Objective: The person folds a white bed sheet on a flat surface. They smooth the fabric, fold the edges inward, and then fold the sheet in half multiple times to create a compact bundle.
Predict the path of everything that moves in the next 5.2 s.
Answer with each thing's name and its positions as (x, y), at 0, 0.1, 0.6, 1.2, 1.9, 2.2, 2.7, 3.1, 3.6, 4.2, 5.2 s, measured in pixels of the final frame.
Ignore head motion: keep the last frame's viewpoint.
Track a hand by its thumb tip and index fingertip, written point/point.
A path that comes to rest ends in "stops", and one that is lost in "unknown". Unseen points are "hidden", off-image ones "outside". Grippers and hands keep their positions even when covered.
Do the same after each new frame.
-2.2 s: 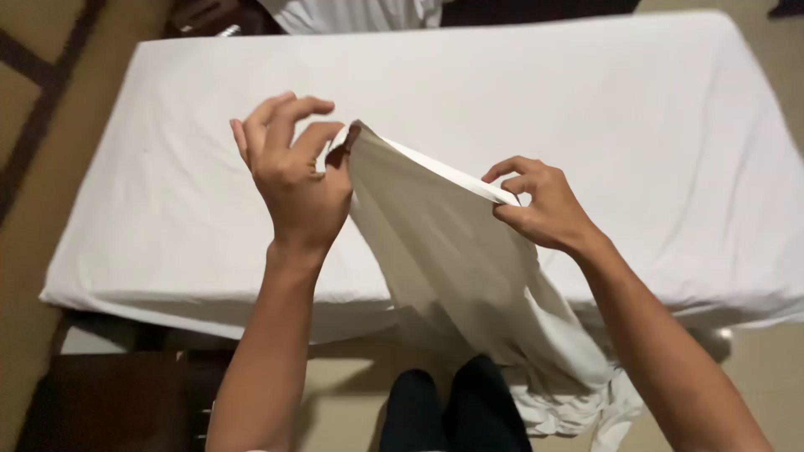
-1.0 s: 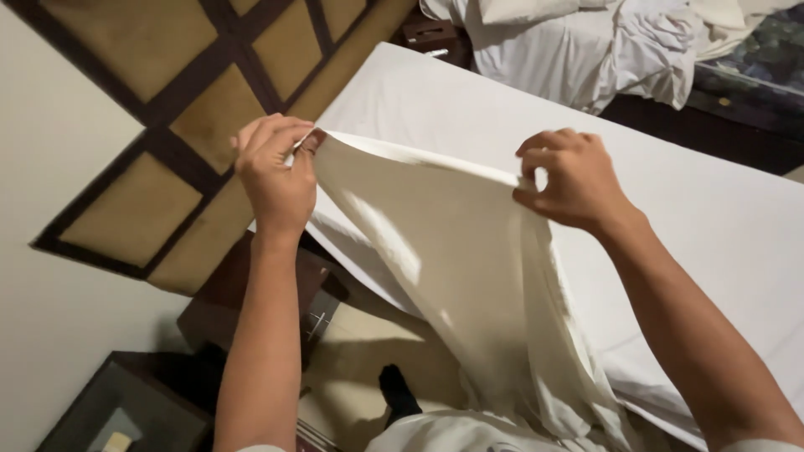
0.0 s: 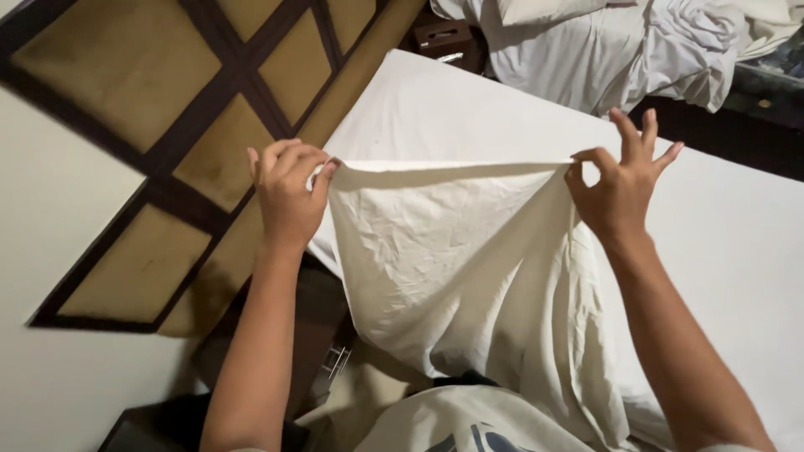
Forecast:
cream-white flat bed sheet: (477, 282) (487, 273) (482, 269) (457, 252) (457, 252) (464, 242) (478, 237) (485, 242) (476, 229) (447, 213) (464, 236)
left hand: (334, 167)/(329, 163) (350, 159)/(344, 156) (374, 151)/(370, 151) (450, 171)/(451, 136) (483, 221)/(502, 219) (500, 239)/(512, 237) (527, 235)/(529, 232) (531, 204)/(533, 199) (457, 154)/(458, 148) (395, 146)/(393, 144) (467, 219)/(480, 202)
right hand: (574, 167)/(580, 170) (570, 164)/(577, 160) (533, 164)/(537, 163) (486, 179)/(497, 153) (504, 255)/(523, 244) (521, 256)/(524, 255) (519, 255)/(538, 250) (562, 279)/(574, 270) (558, 221)/(558, 216) (498, 177)/(502, 170) (485, 242)/(510, 223)

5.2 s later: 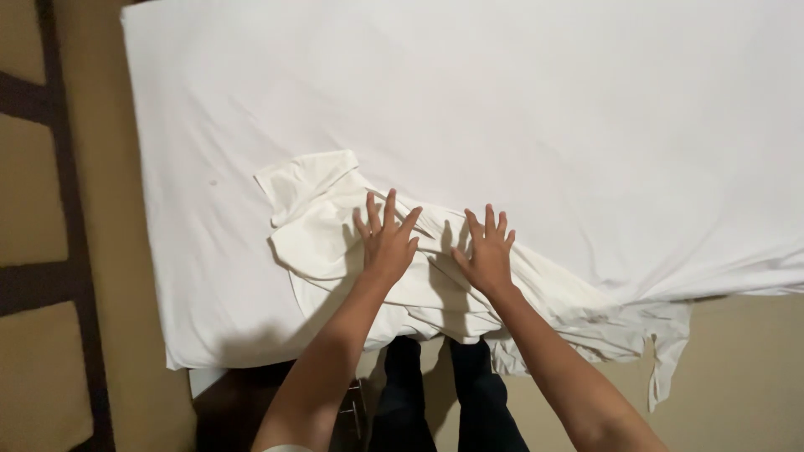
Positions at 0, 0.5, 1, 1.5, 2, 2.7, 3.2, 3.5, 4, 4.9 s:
cream-white flat bed sheet: (427, 270) (431, 264) (444, 278) (462, 309) (467, 362) (532, 401) (554, 369) (543, 383) outside (480, 414)
left hand: (416, 242)/(420, 210) (432, 239)/(437, 219) (454, 241)/(454, 235) (414, 206)/(405, 209) (365, 252)/(347, 232) (546, 275)/(549, 267) (500, 236)/(500, 236) (414, 243)/(416, 236) (100, 380)/(74, 399) (477, 292)/(476, 274)
right hand: (453, 252)/(469, 210) (454, 244)/(458, 235) (454, 258)/(472, 239) (551, 246)/(549, 233) (555, 250)/(548, 239) (575, 272)/(590, 281) (622, 260)/(647, 242) (637, 203)/(654, 203) (409, 220)/(422, 217) (506, 270)/(517, 260)

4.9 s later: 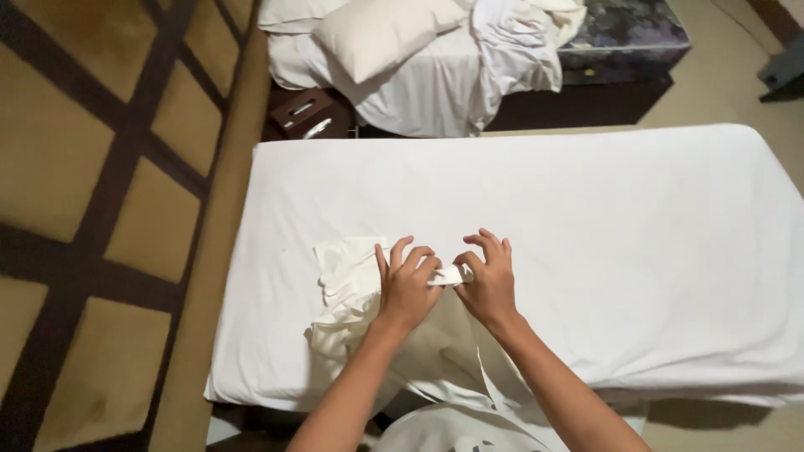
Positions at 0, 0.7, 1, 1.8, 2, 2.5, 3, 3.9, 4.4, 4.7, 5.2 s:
cream-white flat bed sheet: (433, 345) (427, 319) (416, 330) (445, 330) (449, 329) (426, 312) (345, 335) (382, 347) (359, 358) (330, 350) (273, 348)
left hand: (439, 283)/(437, 268) (318, 215)/(306, 215) (323, 263)/(315, 253) (466, 253)/(461, 241) (456, 242)/(453, 230) (345, 221)/(338, 214) (224, 288)/(212, 287) (382, 288)/(379, 279) (338, 268)/(330, 265) (269, 262)/(261, 261) (173, 250)/(162, 251)
right hand: (457, 277)/(460, 265) (503, 272)/(501, 266) (488, 265)/(486, 258) (489, 273)/(492, 260) (502, 289)/(506, 276) (504, 205)/(510, 200) (387, 216)/(386, 212) (397, 281)/(401, 273) (369, 303)/(380, 292) (354, 284)/(362, 273) (312, 266)/(318, 263)

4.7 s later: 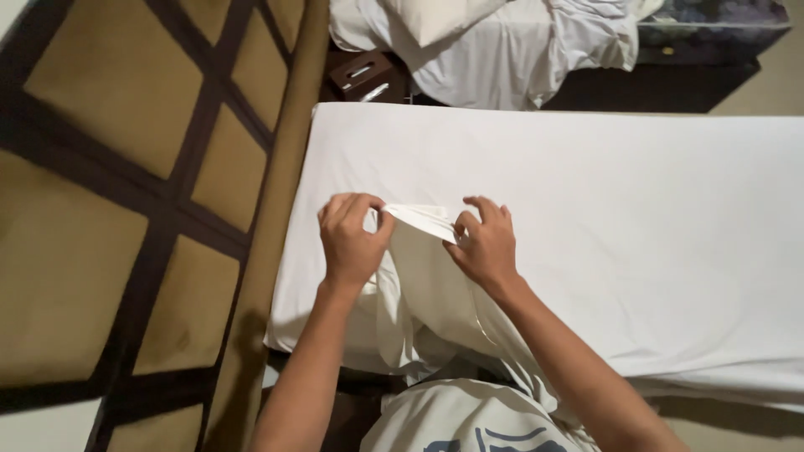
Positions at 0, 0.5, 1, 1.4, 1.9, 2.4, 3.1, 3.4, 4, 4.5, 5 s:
cream-white flat bed sheet: (440, 301) (401, 292) (436, 311) (441, 309) (450, 293) (438, 301) (432, 251) (435, 277) (463, 310) stops
left hand: (384, 210)/(378, 208) (296, 189)/(287, 188) (421, 228)/(416, 205) (422, 213)/(417, 200) (400, 223)/(393, 196) (410, 194)/(403, 187) (342, 147)/(332, 142) (364, 187)/(360, 180) (469, 219)/(474, 179) (561, 265)/(576, 225) (547, 332)/(560, 299)
right hand: (449, 242)/(461, 232) (420, 218)/(430, 216) (426, 223)/(435, 222) (444, 243)/(453, 236) (467, 203)/(474, 200) (439, 240)/(447, 238) (427, 106)/(426, 97) (420, 164)/(425, 161) (498, 213)/(512, 182) (591, 274)/(620, 243) (558, 348)/(588, 318)

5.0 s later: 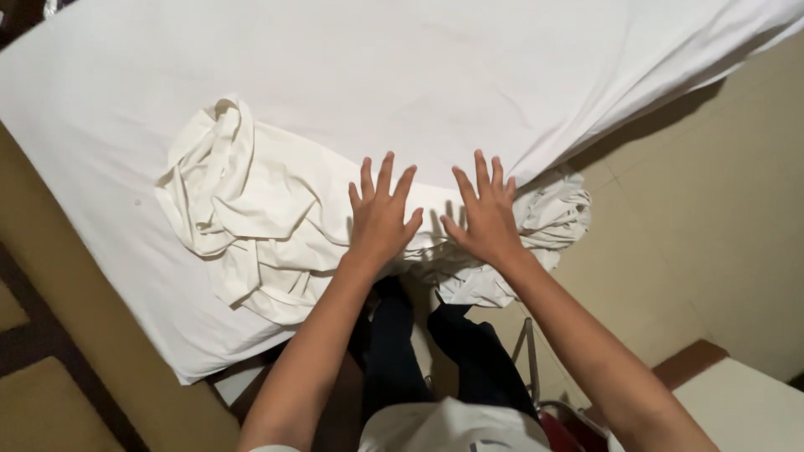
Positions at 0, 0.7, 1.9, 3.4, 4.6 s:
cream-white flat bed sheet: (333, 226) (345, 222) (336, 254) (323, 234) (375, 207)
left hand: (421, 213)/(413, 166) (421, 244)/(422, 222) (397, 192)/(388, 177) (314, 150)/(301, 133) (367, 100)/(358, 94)
right hand: (443, 219)/(455, 167) (437, 228)/(441, 219) (417, 192)/(432, 184) (383, 196)/(392, 184) (498, 130)/(498, 131)

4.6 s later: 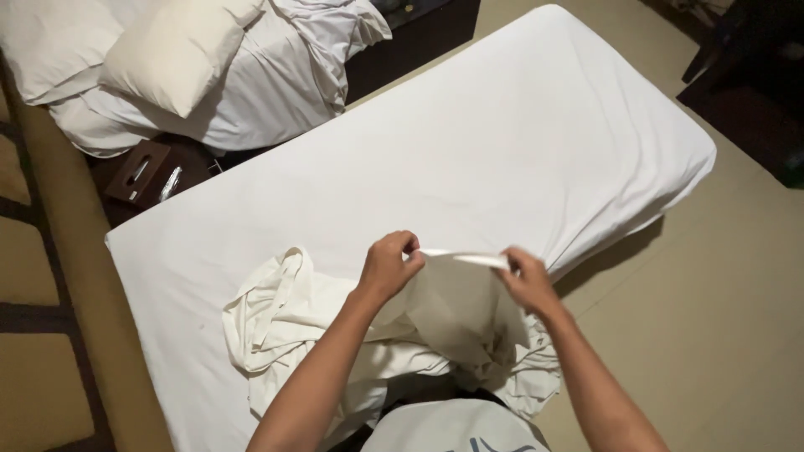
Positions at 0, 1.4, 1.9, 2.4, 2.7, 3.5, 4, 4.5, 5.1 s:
cream-white flat bed sheet: (408, 326) (422, 302) stops
left hand: (418, 254)/(412, 251) (423, 253)/(405, 205) (552, 283)/(552, 223) (739, 341)/(749, 279) outside outside outside outside (733, 98)/(706, 62)
right hand: (497, 269)/(497, 269) (473, 242)/(480, 202) (596, 290)/(624, 247) (790, 355)/outside outside outside outside outside (748, 75)/(735, 30)

